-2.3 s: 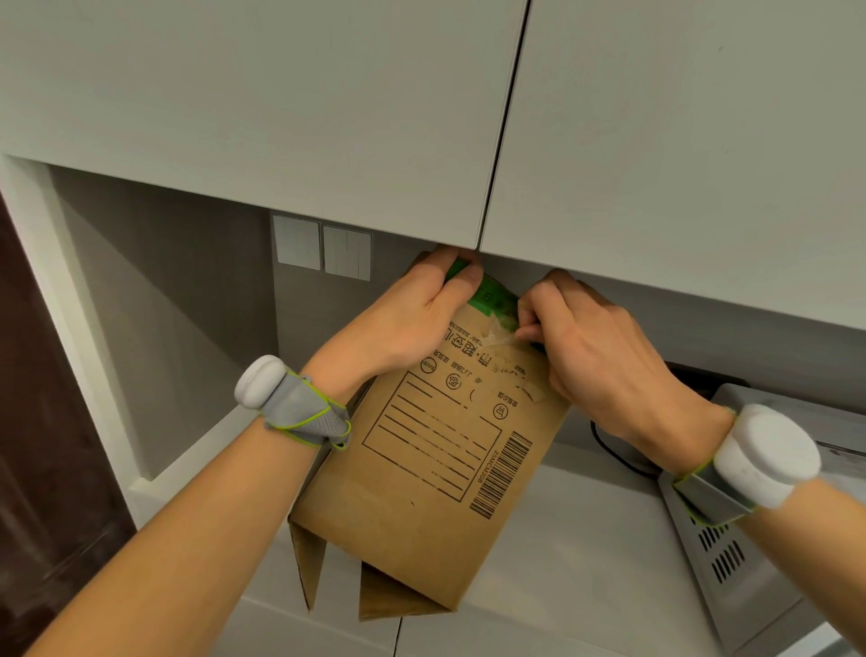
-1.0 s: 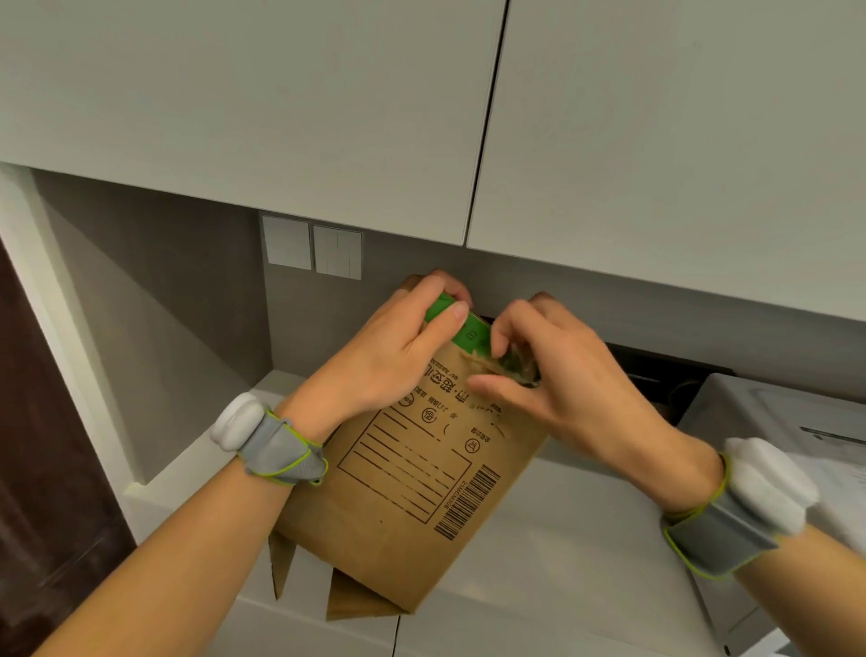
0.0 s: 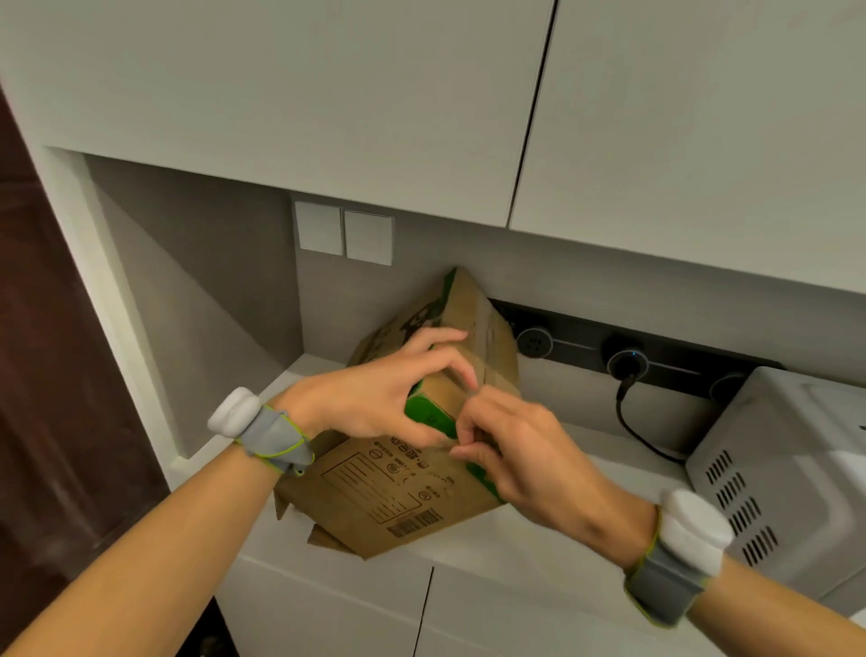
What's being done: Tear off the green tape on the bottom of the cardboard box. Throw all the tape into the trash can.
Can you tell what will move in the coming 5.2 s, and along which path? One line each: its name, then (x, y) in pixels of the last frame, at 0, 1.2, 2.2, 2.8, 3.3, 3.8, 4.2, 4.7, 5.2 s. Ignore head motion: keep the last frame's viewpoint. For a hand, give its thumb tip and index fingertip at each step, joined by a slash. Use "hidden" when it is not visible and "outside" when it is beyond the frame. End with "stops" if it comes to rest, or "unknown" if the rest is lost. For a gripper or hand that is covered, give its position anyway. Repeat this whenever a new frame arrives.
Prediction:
brown cardboard box with green trim: (406, 417) (390, 415) (343, 396) (321, 387) (318, 397) (349, 399) (382, 402) (419, 385) (426, 378)
crumpled wad of packing tape: hidden (460, 470) (400, 436) (458, 378) (444, 426) (501, 403) (480, 366) (577, 345) (608, 378)
left hand: (447, 437)/(476, 387) (393, 454)/(414, 431) (363, 450)/(335, 406) (337, 447)/(307, 402) (325, 443)/(298, 407) (265, 391)/(234, 374) (351, 371)/(360, 357) (433, 377)/(446, 329) (492, 378)/(452, 357)
right hand: (455, 443)/(470, 441) (446, 459)/(450, 462) (400, 413)/(405, 421) (468, 357)/(469, 357) (399, 382)/(408, 396) (460, 372)/(457, 372) (482, 340)/(479, 338) (596, 328)/(600, 325) (619, 338)/(600, 330)

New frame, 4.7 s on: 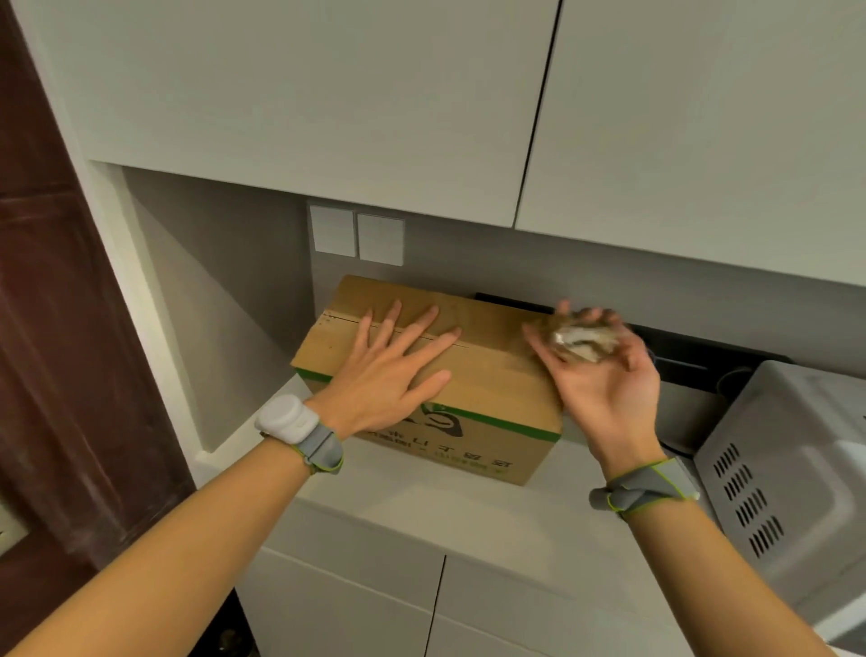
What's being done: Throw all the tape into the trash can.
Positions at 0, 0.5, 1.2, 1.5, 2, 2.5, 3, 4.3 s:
brown cardboard box with green trim: (430, 379) (437, 372) (438, 371) (444, 365) (447, 369) (452, 369) (459, 371) (451, 370)
crumpled wad of packing tape: (582, 339) (613, 370) (637, 350) (691, 377) (717, 409) (611, 466) (633, 470) (561, 470)
left hand: (444, 371)/(456, 326) (500, 372)/(462, 352) (579, 396)/(527, 324) (547, 401)/(518, 324) (539, 404)/(514, 327) (533, 395)/(518, 326) (538, 391)/(543, 339) (536, 394)/(542, 330)
right hand: (600, 323)/(604, 319) (622, 331)/(604, 324) (621, 341)/(609, 310) (703, 365)/(679, 331) (710, 353)/(663, 367) (596, 463)/(601, 481) (640, 465)/(612, 432) (569, 465)/(572, 424)

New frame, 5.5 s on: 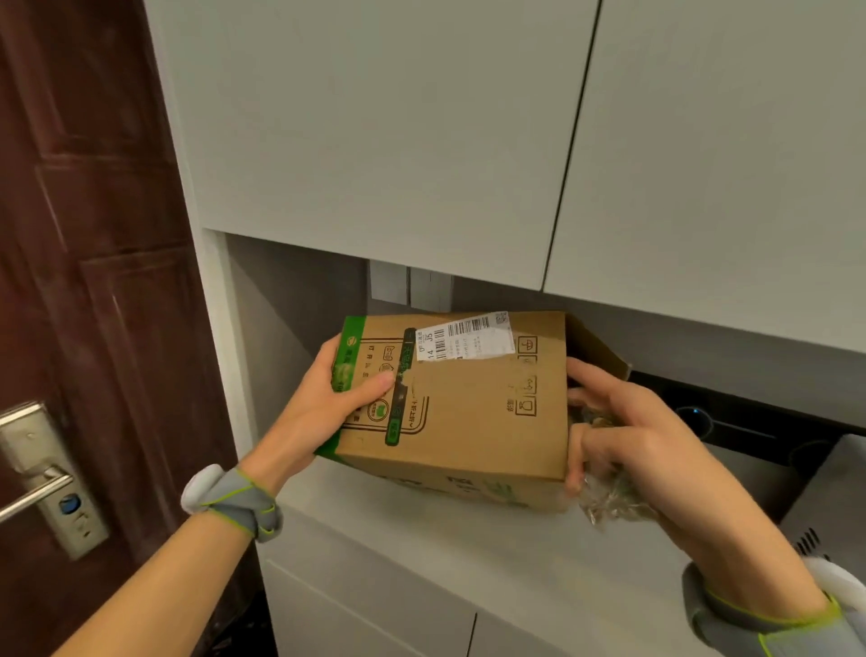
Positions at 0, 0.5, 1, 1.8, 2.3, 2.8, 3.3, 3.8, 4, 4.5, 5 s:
brown cardboard box with green trim: (453, 406) (518, 430) (576, 451) (539, 454) (543, 453) (546, 444) stops
crumpled wad of packing tape: (612, 494) (408, 432) (560, 455) (710, 488) (618, 471) (529, 454) (454, 488) (359, 493) (328, 509) (276, 566) (194, 613)
right hand: (577, 459)/(536, 352) (397, 450)/(351, 394) (546, 439)/(517, 387) (678, 439)/(658, 395) (682, 417)/(662, 369) (553, 437)/(530, 409) (486, 453)/(466, 432) (381, 503)/(390, 474) (348, 510)/(352, 501) (290, 561)/(302, 553) (202, 645)/(205, 604)

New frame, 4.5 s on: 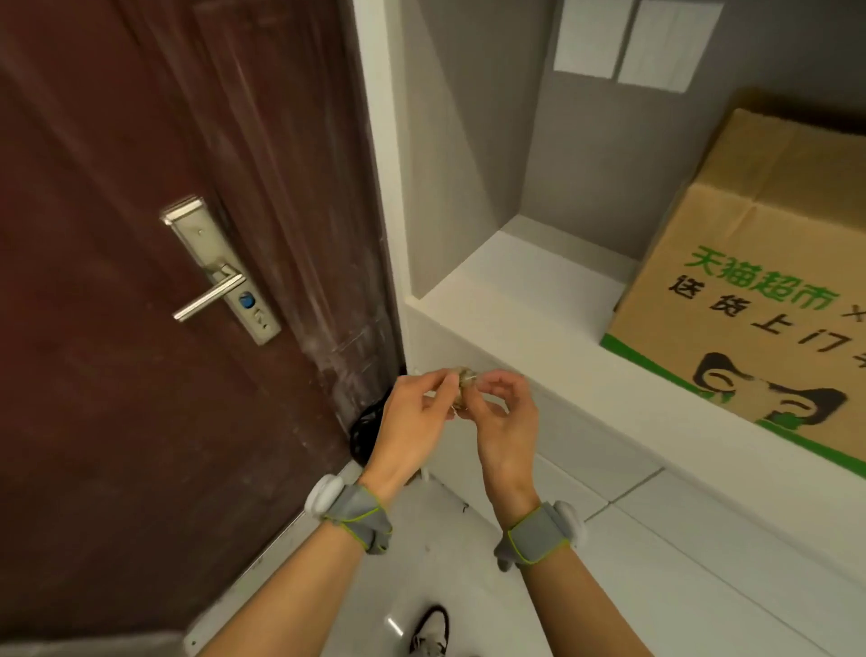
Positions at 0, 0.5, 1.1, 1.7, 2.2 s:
crumpled wad of packing tape: (464, 390) (375, 408) (366, 403) (383, 424) (372, 418)
left hand: (454, 373)/(467, 378) (366, 417)/(362, 408) (358, 405)/(360, 413) (363, 439)/(366, 433) (368, 424)/(368, 432)
right hand: (470, 385)/(481, 380) (383, 432)/(381, 402) (366, 414)/(376, 410) (385, 425)/(391, 424) (392, 426)/(391, 431)

